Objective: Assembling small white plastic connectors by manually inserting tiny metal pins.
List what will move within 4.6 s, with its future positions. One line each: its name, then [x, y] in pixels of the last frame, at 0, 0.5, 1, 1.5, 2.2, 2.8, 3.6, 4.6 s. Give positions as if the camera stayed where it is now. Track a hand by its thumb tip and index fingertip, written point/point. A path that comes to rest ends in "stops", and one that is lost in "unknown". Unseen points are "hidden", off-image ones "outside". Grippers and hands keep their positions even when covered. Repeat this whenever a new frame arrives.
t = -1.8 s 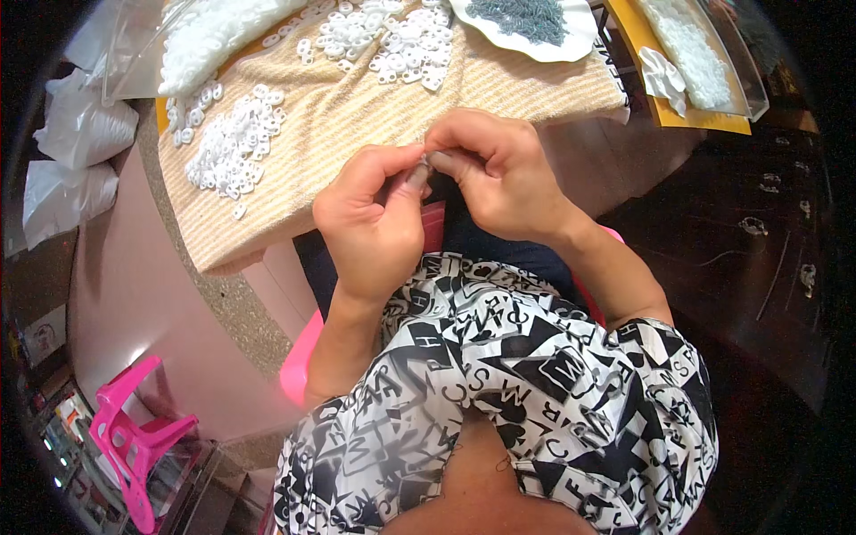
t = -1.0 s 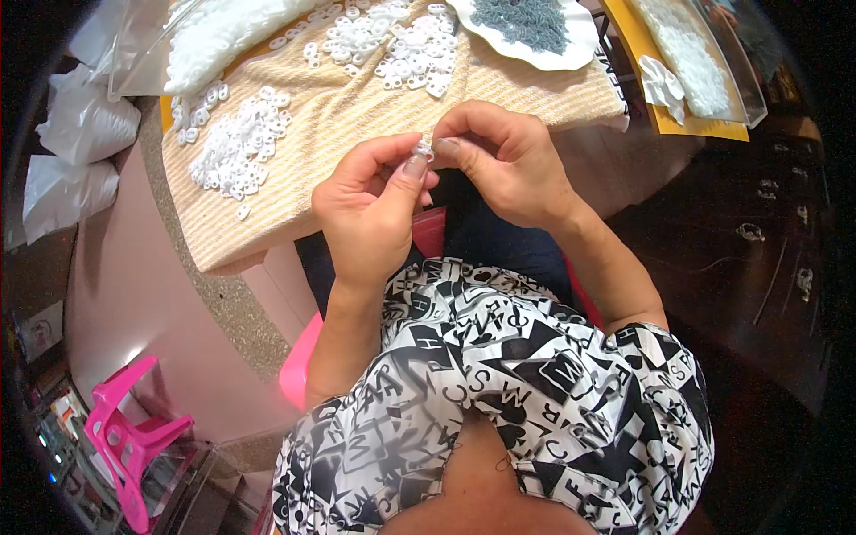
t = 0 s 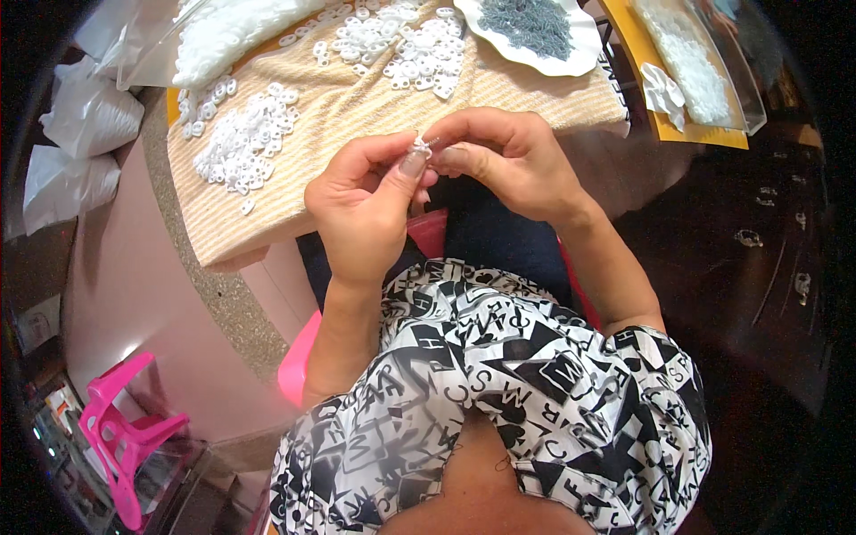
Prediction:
small white plastic connector insert: [421, 147] [340, 127] [335, 123] [352, 127] [405, 142] [411, 146] [420, 150] [429, 157]
white plastic connector housing: hidden hidden hidden [419, 58] [443, 131] [443, 132] [442, 133] [438, 143]
tiny metal pin: [432, 142] [349, 119] [343, 114] hidden hidden hidden hidden hidden
left hand: [418, 156]/[414, 139] [339, 133]/[334, 119] [334, 131]/[328, 114] [350, 133]/[346, 117] [395, 150]/[396, 130] [406, 154]/[403, 133] [415, 158]/[412, 138] [424, 159]/[420, 135]
right hand: [447, 152]/[434, 148] [433, 83]/[424, 80] [445, 34]/[430, 27] [419, 68]/[411, 52] [450, 119]/[431, 122] [454, 135]/[434, 130] [456, 133]/[438, 126] [449, 146]/[435, 136]

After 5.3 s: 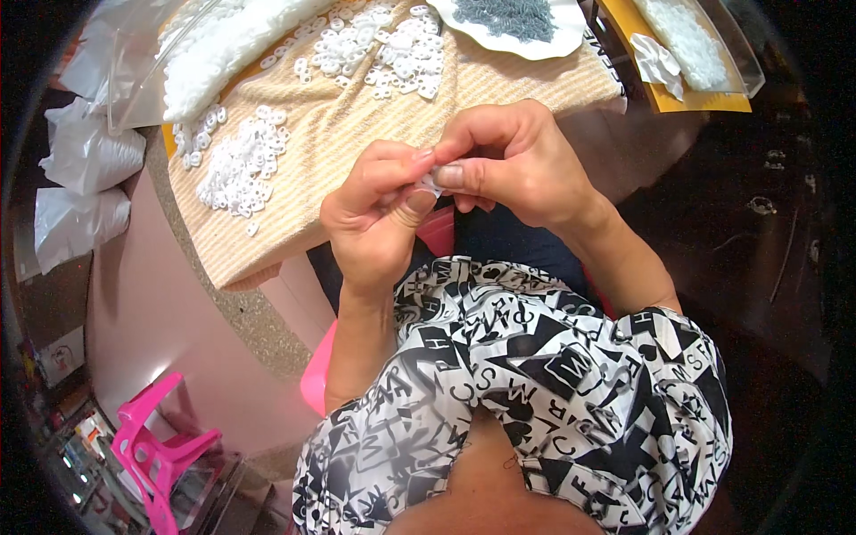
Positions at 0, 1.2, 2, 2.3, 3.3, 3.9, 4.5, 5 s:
white plastic connector housing: [432, 179] [426, 127] [430, 156] [423, 143] hidden hidden hidden hidden
small white plastic connector insert: hidden hidden hidden hidden hidden hidden [298, 71] [349, 122]
left hand: [436, 195]/[425, 164] [368, 115]/[373, 100] [396, 159]/[414, 131] [371, 156]/[396, 125] [381, 397]/[395, 391] [291, 94]/[293, 82] [294, 83]/[294, 74] [341, 129]/[340, 105]
right hand: [441, 176]/[435, 172] [440, 118]/[427, 114] [444, 147]/[440, 151] [442, 138]/[434, 140] outside [555, 13]/[553, 3] outside [512, 3]/[505, 9]

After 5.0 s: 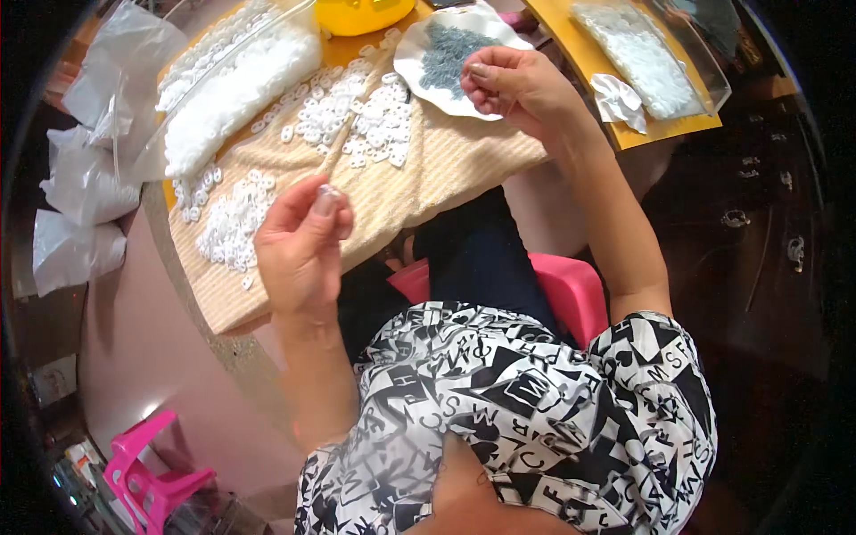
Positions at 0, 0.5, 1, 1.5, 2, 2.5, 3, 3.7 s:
small white plastic connector insert: [330, 193] [363, 213] [378, 214] [380, 216] [375, 221] [368, 206] [316, 189] [299, 193]
tiny metal pin: hidden [375, 198] [384, 206] [385, 208] [378, 216] [371, 200] [321, 180] [302, 183]
left hand: [323, 200]/[323, 177] [359, 224]/[352, 202] [375, 223]/[370, 208] [376, 223]/[372, 210] [377, 225]/[372, 216] [369, 209]/[366, 202] [321, 198]/[313, 182] [301, 199]/[294, 186]
right hand: [473, 68]/[467, 73] [381, 184]/[375, 190] [390, 194]/[385, 199] [390, 199]/[386, 203] [385, 212]/[384, 219] [380, 200]/[375, 202] [388, 126]/[383, 118] [298, 126]/[294, 117]

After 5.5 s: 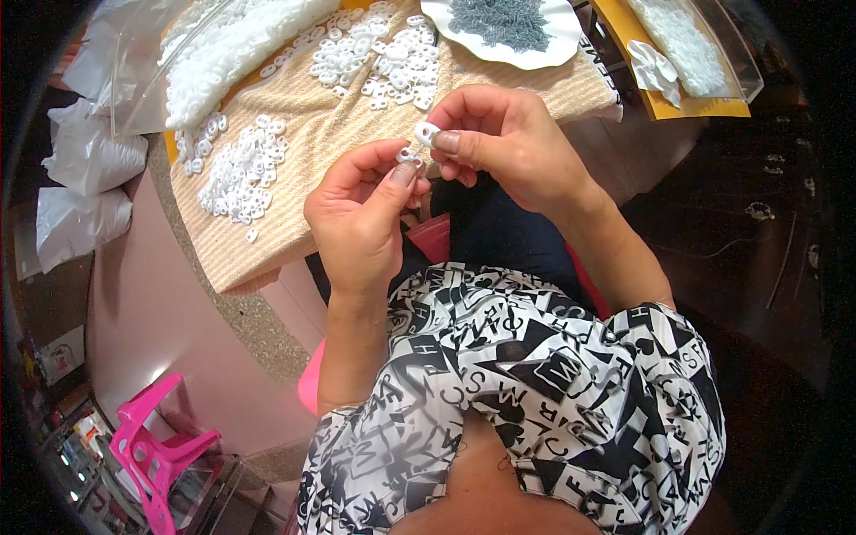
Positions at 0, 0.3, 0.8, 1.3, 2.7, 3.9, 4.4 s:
small white plastic connector insert: [409, 158] [411, 158] [417, 161] [418, 162] [418, 180] hidden hidden
white plastic connector housing: [427, 134] [426, 138] [426, 143] [426, 142] [425, 173] hidden hidden
left hand: [407, 166]/[399, 144] [411, 167]/[402, 145] [409, 173]/[404, 151] [411, 173]/[406, 152] [431, 185]/[416, 168] [352, 152]/[338, 131] [320, 133]/[310, 122]
right hand: [439, 141]/[431, 135] [438, 145]/[429, 134] [439, 151]/[432, 142] [440, 147]/[432, 139] [432, 176]/[427, 175] outside [558, 10]/[549, 4]

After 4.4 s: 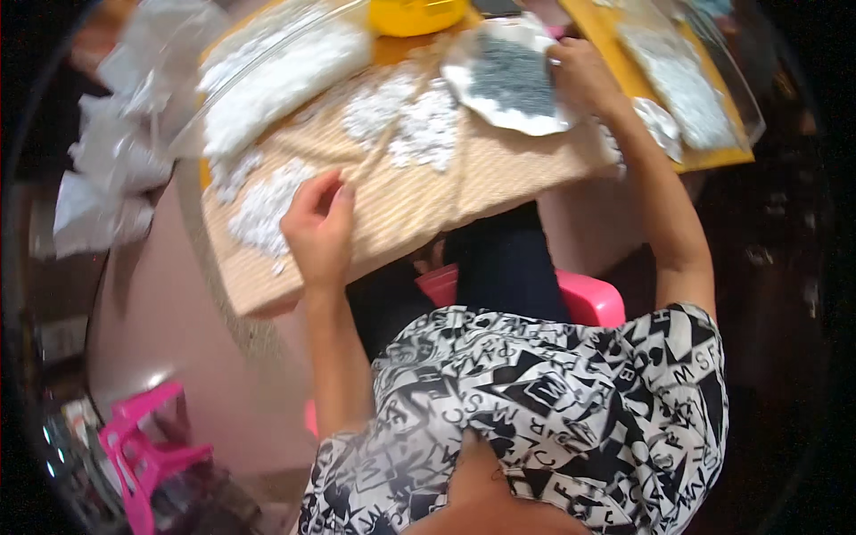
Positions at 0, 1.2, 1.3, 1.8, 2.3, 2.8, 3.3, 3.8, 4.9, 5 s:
small white plastic connector insert: hidden hidden hidden [351, 151] [360, 178] [370, 177] [378, 180] [417, 190] [410, 207] [414, 209]
left hand: [345, 186]/[337, 175] [360, 148]/[356, 139] [361, 147]/[357, 140] [349, 145]/[350, 141] [355, 177]/[357, 165] [361, 177]/[362, 168] [369, 180]/[369, 170] [415, 195]/[421, 160] [406, 219]/[406, 195] [410, 221]/[411, 199]
right hand: [564, 67]/[556, 60] [557, 82]/[550, 73] [556, 81]/[549, 73] [542, 82]/[535, 87] [528, 88]/[517, 78] [557, 70]/[544, 58] [554, 78]/[551, 75] [458, 191]/[458, 190] [443, 208]/[441, 209] [445, 210]/[442, 209]

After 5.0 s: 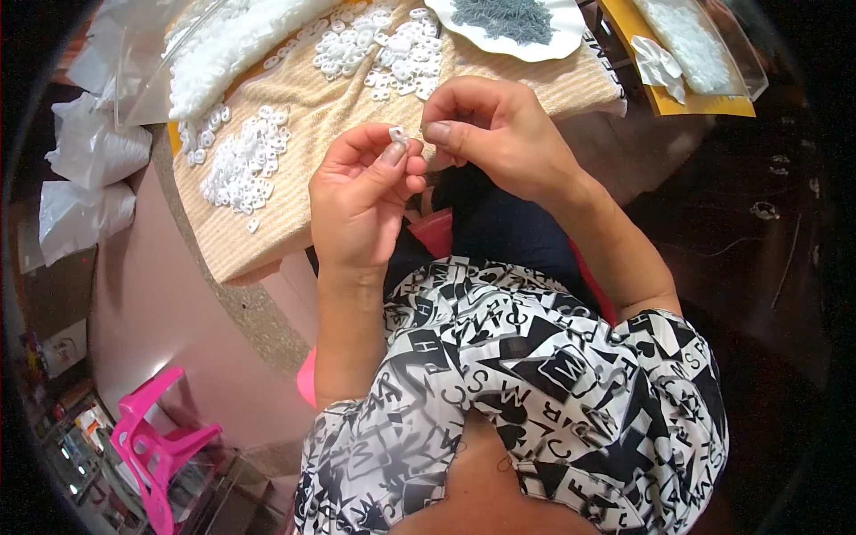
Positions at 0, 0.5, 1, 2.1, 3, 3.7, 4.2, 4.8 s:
small white plastic connector insert: [399, 135] [412, 144] [415, 140] [411, 146] [418, 158] [352, 130] [338, 128] [388, 139]
tiny metal pin: hidden [423, 143] [420, 137] [421, 145] [423, 154] [357, 122] [344, 118] hidden
left hand: [394, 147]/[394, 124] [403, 152]/[402, 131] [408, 145]/[405, 138] [409, 150]/[408, 138] [415, 160]/[419, 153] [351, 136]/[351, 126] [337, 137]/[336, 123] [382, 146]/[387, 133]
right hand: [436, 133]/[432, 133] [436, 139]/[432, 142] [433, 135]/[429, 136] [437, 141]/[434, 146] [433, 158]/[432, 152] [438, 93]/[433, 81] [415, 69]/[406, 56] [425, 123]/[415, 117]

